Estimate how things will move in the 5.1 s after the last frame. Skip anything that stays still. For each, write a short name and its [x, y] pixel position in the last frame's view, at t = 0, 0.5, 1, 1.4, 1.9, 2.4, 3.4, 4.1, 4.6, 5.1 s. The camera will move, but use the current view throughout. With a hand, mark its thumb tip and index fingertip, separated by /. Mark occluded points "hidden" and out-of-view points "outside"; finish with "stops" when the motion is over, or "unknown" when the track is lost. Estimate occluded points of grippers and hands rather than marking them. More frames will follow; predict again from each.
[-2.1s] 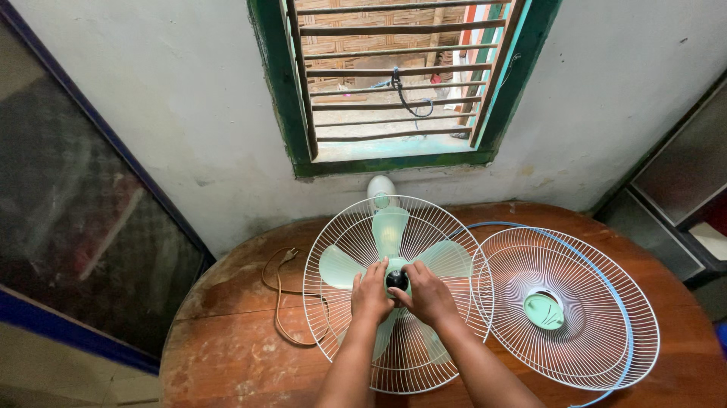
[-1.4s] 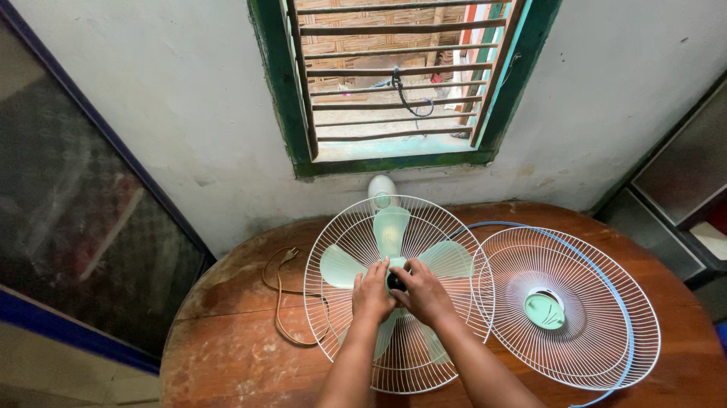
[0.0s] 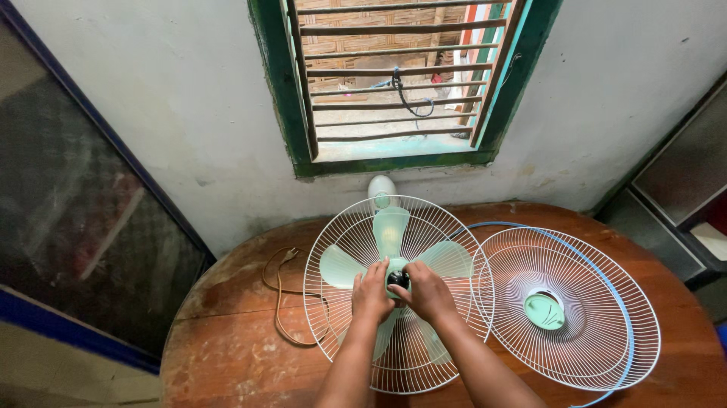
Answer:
right hand: [392, 288]/[407, 276] [394, 289]/[403, 266] [400, 297]/[390, 270] [400, 296]/[392, 268] [399, 297]/[392, 267] [397, 294]/[398, 270] [395, 291]/[403, 269] [396, 288]/[405, 267] stops

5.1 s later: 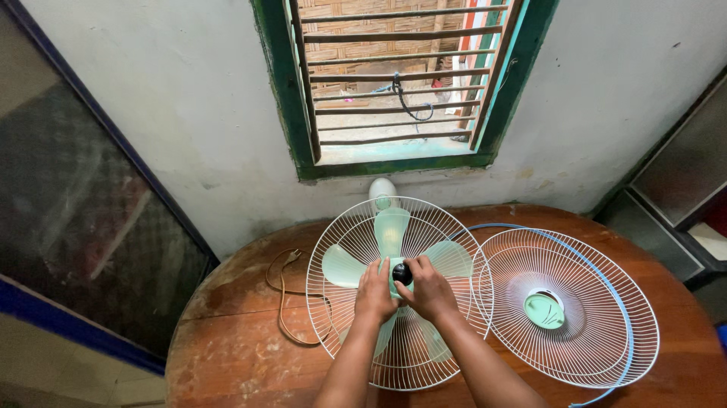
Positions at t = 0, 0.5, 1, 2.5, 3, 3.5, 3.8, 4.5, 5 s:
black round fan knob: [402, 273] [404, 268] [410, 266] [475, 263] [509, 267] [537, 280] [537, 286] [525, 305] [517, 313]
left hand: [400, 302]/[384, 256] [390, 282]/[390, 255] [399, 275]/[398, 259] [463, 275]/[462, 255] [494, 287]/[493, 262] [523, 299]/[518, 273] [527, 301]/[520, 279] [520, 314]/[519, 305] [517, 320]/[513, 314]
right hand: [398, 284]/[407, 262] [398, 278]/[407, 256] [406, 274]/[415, 254] [468, 271]/[479, 253] [501, 276]/[513, 259] [527, 288]/[540, 273] [528, 294]/[541, 279] [519, 315]/[527, 298] [525, 318]/[518, 305]

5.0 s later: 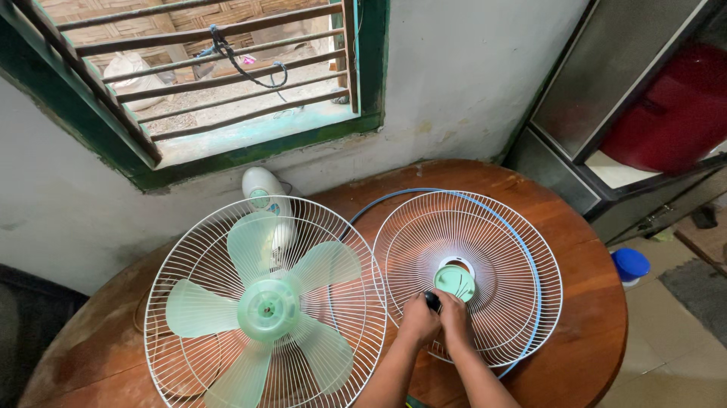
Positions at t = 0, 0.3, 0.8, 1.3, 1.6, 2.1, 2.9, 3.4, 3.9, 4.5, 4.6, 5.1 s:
black round fan knob: [432, 300] [432, 303] [431, 306] [432, 306] hidden hidden [427, 321] stops
left hand: [432, 309]/[428, 301] [436, 312]/[426, 301] [436, 316]/[429, 313] [430, 306]/[425, 302] [433, 290]/[423, 273] [423, 279]/[417, 251] [390, 273]/[381, 242] [336, 274]/[328, 246] [280, 289]/[273, 261] [251, 310]/[243, 281] [250, 313]/[241, 285] [249, 319]/[236, 296]
right hand: [443, 298]/[436, 285] [441, 302]/[433, 289] [442, 309]/[433, 298] [442, 304]/[436, 291] [438, 297]/[436, 279] [430, 282]/[431, 260] [407, 265]/[412, 251] [370, 268]/[375, 251] [325, 278]/[332, 258] [297, 288]/[306, 268] [294, 292]/[302, 271] [284, 301]/[294, 278]

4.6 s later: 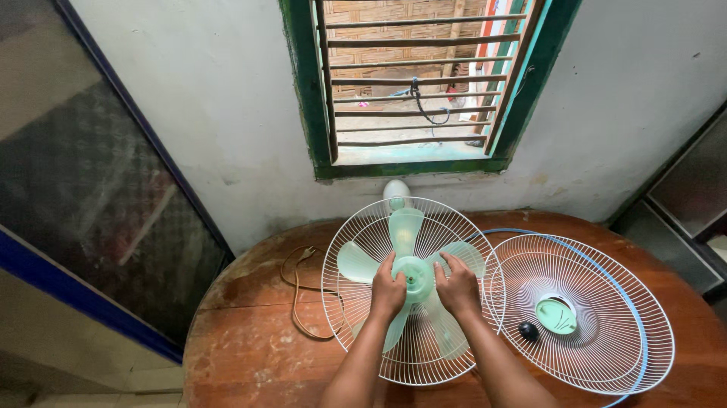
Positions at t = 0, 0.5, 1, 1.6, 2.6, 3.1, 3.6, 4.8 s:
left hand: [399, 271]/[391, 252] [393, 277]/[382, 260] [397, 278]/[382, 263] [400, 284]/[383, 286] [409, 275]/[396, 292] [411, 274]/[396, 294] stops
right hand: [437, 263]/[442, 252] [428, 268]/[435, 256] [423, 269]/[431, 255] [413, 275]/[422, 251] [412, 279]/[417, 257] stops

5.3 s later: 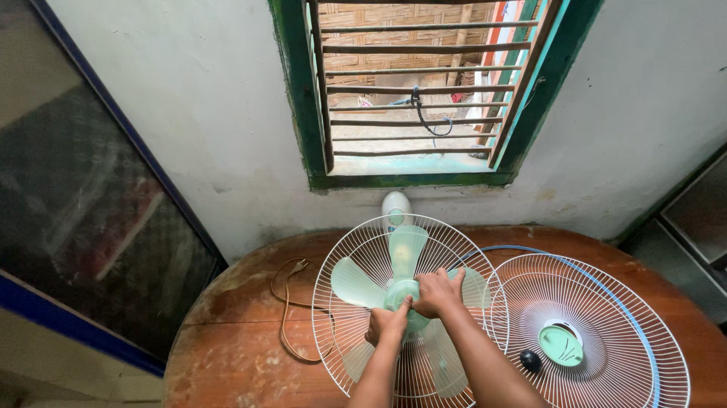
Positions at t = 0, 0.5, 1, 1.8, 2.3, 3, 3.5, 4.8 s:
left hand: [414, 297]/[392, 316] [413, 298]/[389, 314] [408, 298]/[381, 306] [406, 298]/[380, 302] [406, 299]/[380, 298] [407, 298]/[385, 285] [398, 304]/[384, 304] [405, 303]/[388, 312]
right hand: [412, 304]/[417, 281] [411, 303]/[418, 280] [409, 306]/[416, 280] [407, 306]/[422, 259] [410, 307]/[419, 265] [409, 305]/[419, 274] stops

